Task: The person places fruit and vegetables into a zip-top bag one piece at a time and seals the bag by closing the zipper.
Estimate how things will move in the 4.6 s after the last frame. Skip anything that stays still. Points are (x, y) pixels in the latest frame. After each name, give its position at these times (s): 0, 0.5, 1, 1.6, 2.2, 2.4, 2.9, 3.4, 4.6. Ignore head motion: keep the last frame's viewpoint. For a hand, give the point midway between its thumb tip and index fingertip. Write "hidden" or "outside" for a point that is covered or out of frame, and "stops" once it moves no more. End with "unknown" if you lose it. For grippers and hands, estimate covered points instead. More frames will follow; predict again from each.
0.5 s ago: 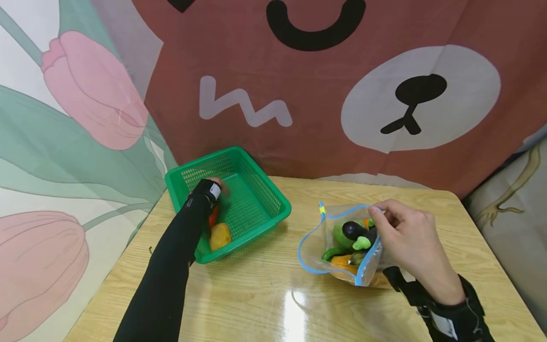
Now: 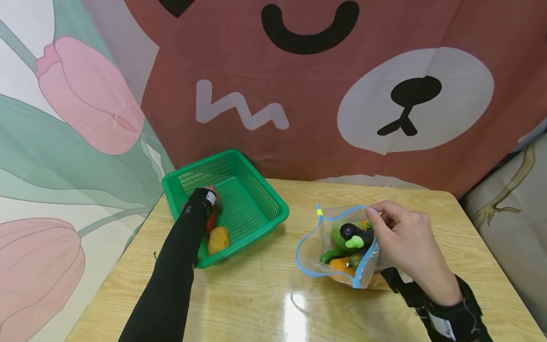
red chili pepper: (212, 219) (211, 221) (210, 218) (220, 193) (244, 182) (256, 180) (296, 197) (325, 222) hidden
left hand: (221, 201) (223, 190) (228, 177) (237, 154) (261, 144) (277, 150) (307, 179) (333, 213) (373, 253)

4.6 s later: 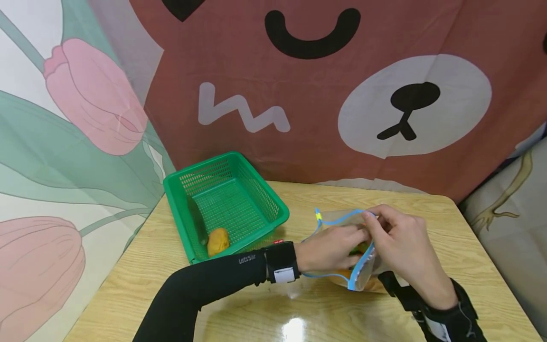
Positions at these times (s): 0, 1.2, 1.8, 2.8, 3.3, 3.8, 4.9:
green cucumber: (198, 221) (198, 221) (198, 221) hidden hidden (218, 181) (324, 225)
left hand: (372, 254) (359, 259) (283, 208) (214, 202) unknown

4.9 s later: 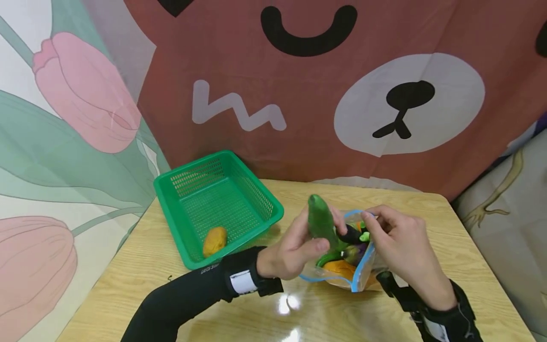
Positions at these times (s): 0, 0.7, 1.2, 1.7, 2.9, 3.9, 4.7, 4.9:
green cucumber: (322, 223) (346, 246) (349, 248) hidden (361, 238) stops
yellow potato: (215, 241) (215, 241) (215, 241) (215, 241) (215, 241) (234, 224) (328, 242) (338, 248)
left hand: (334, 230) (359, 253) (357, 254) unknown

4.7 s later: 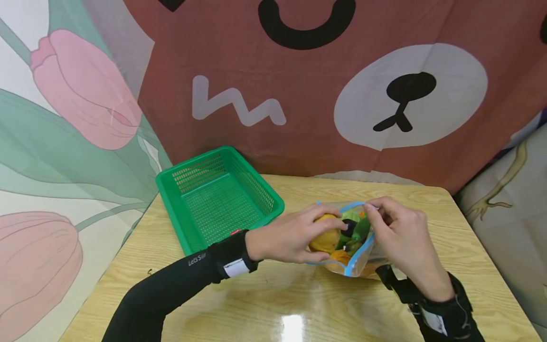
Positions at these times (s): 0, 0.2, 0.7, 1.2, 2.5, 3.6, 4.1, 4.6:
clear zip-top bag with blue zipper: (350, 242) (354, 242) (352, 243) (348, 243) (344, 244) (324, 236) (321, 244) (322, 231)
green cucumber: (360, 233) (360, 233) (360, 233) (360, 233) (360, 233) (333, 216) (319, 200) (315, 188)
yellow potato: (326, 235) (335, 241) (338, 236) (328, 236) (327, 245) (305, 241) (315, 233) (326, 220)
left hand: (339, 241) (348, 248) (348, 234) (343, 232) (326, 221) (283, 195) (259, 191) (268, 188)
right hand: (369, 208) (370, 209) (365, 210) (361, 211) (368, 211) (369, 285) (406, 214) unknown

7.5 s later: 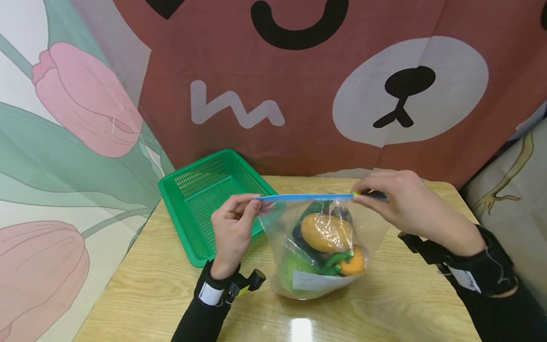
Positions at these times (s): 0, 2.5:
left hand: (262, 200) (291, 261)

